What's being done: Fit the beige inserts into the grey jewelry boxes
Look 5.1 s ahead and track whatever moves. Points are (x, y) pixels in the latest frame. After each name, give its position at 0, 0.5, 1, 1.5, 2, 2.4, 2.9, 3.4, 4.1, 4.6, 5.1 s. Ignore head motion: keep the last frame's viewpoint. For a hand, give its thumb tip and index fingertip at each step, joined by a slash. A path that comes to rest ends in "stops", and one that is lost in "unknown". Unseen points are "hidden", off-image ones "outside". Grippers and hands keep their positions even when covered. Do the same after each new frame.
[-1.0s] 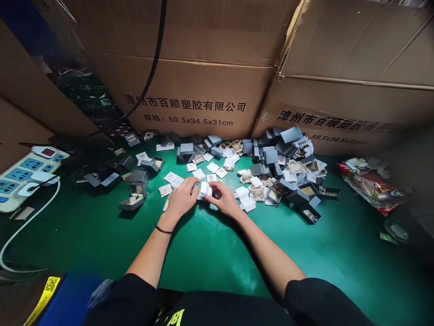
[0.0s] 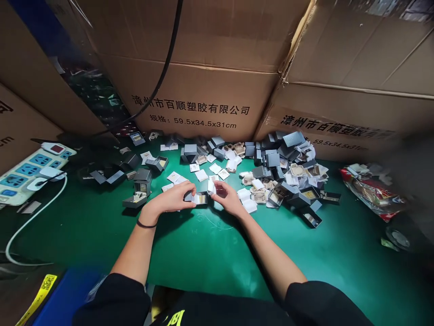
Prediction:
grey hinged jewelry box: (198, 198) (198, 194) (196, 195) (193, 195) (196, 196) (199, 194) (204, 196) (206, 194) (207, 196) stops
beige cushion insert: (212, 186) (202, 193) (202, 194) (199, 195) (200, 195) (200, 193) (205, 196) (207, 194) (208, 198) hidden hidden
left hand: (195, 204)/(193, 198) (197, 202)/(197, 190) (199, 203)/(200, 186) (200, 204)/(202, 184) (200, 201)/(201, 195) (193, 192)/(201, 183) (195, 192)/(202, 188) (199, 191)/(206, 184) (202, 188)/(210, 182) stops
right hand: (212, 196)/(211, 185) (204, 201)/(201, 190) (205, 202)/(204, 195) (205, 203)/(205, 201) (205, 202)/(203, 201) (202, 204)/(203, 200) (201, 199)/(201, 191) (205, 199)/(202, 189) (204, 203)/(204, 200) (204, 203)/(206, 202) (205, 204)/(204, 204)

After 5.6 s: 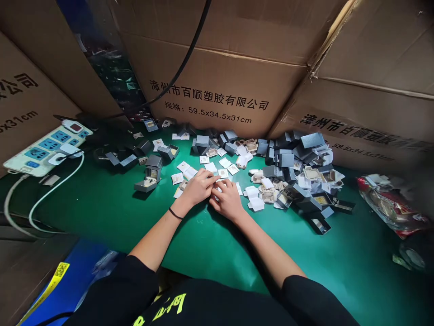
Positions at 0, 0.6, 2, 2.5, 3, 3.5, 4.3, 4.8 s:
grey hinged jewelry box: (214, 190) (216, 193) (226, 187) (218, 185) (223, 193) (225, 185) (330, 161) (329, 161)
left hand: (212, 182)/(220, 179) (213, 183)/(221, 180) (222, 190)/(221, 182) (220, 186)/(216, 178) (233, 205)/(231, 182) (226, 194)/(228, 176) (334, 170)/(331, 154) (265, 168)/(268, 161)
right hand: (211, 196)/(212, 196) (213, 202)/(209, 197) (227, 191)/(232, 176) (225, 190)/(222, 183) (224, 190)/(223, 195) (230, 190)/(227, 190) (323, 170)/(327, 159) (322, 166)/(343, 151)

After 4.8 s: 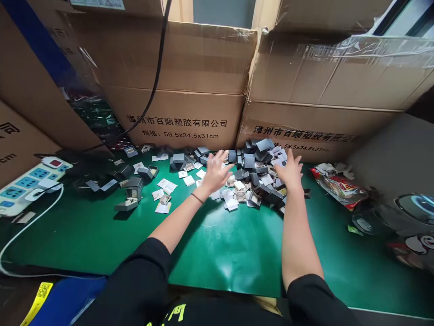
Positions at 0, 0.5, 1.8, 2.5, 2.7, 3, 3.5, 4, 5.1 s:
grey hinged jewelry box: (149, 172) (149, 172) (180, 180) (190, 188) (191, 190) (195, 194) (194, 197) stops
flat beige insert: hidden hidden (192, 194) (201, 189) (203, 186) (201, 188) (197, 191) hidden hidden
left hand: (231, 173)/(233, 167) (153, 175)/(143, 167) (164, 177)/(173, 176) (182, 179)/(189, 174) (186, 181)/(194, 179) (190, 183)/(197, 182) (191, 184)/(197, 181) (193, 186)/(199, 184) (193, 185)/(199, 185)
right hand: (275, 164)/(288, 151) (192, 191)/(195, 201) (217, 182)/(218, 174) (202, 194)/(204, 192) (206, 188)/(210, 189) (202, 188)/(203, 188) (195, 196)/(194, 198) (195, 199)/(193, 204) (195, 196)/(194, 197)

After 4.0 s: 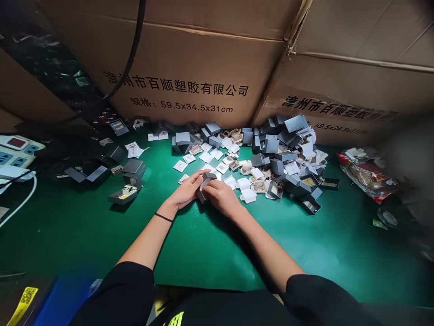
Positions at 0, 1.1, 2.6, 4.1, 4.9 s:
left hand: (204, 177)/(210, 172) (205, 176)/(210, 174) (203, 177)/(207, 171) (190, 170)/(200, 168) (198, 174)/(206, 171)
right hand: (206, 191)/(203, 196) (206, 187)/(204, 187) (203, 188)/(205, 190) (211, 174)/(206, 174) (223, 170)/(221, 162)

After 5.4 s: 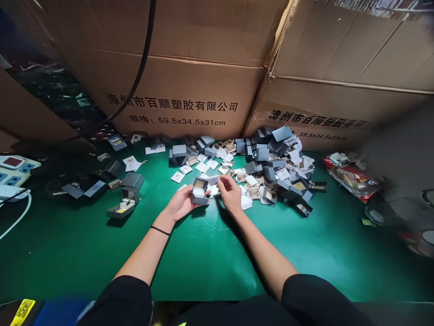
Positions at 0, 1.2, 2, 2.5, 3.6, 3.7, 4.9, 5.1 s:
grey hinged jewelry box: (200, 192) (206, 198) (184, 192) (188, 196) (194, 197) (192, 197) (188, 196) (188, 196)
flat beige insert: (199, 193) (205, 198) (186, 194) (189, 199) (195, 199) (193, 198) hidden hidden
flat beige insert: (214, 180) (206, 188) hidden hidden hidden hidden hidden hidden
left hand: (196, 186)/(203, 182) (203, 191)/(207, 183) (189, 181)/(191, 179) (192, 184)/(196, 183) (194, 184)/(200, 184) stops
right hand: (218, 182)/(217, 179) (213, 186)/(210, 184) (218, 181)/(213, 181) (193, 163)/(191, 164) (219, 183)/(218, 182) (219, 183)/(218, 180) (207, 195)/(206, 184) (208, 195)/(205, 183)

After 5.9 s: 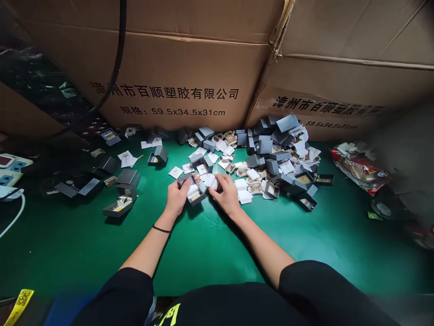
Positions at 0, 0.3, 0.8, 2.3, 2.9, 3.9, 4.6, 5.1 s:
beige cushion insert: (209, 181) (215, 177) (210, 179) (201, 188) stops
left hand: (192, 178)/(194, 176) (193, 183)/(192, 177) (196, 184)/(192, 174) (197, 191)/(200, 179) (198, 191)/(201, 179) (195, 191)/(202, 178) (200, 191)/(204, 182) (197, 193)/(202, 176)
right hand: (211, 188)/(210, 177) (214, 184)/(216, 174) (209, 188)/(211, 177) (201, 198)/(200, 190) (201, 196)/(200, 194) (201, 201)/(200, 196) (200, 200)/(201, 196) (197, 196)/(197, 189)

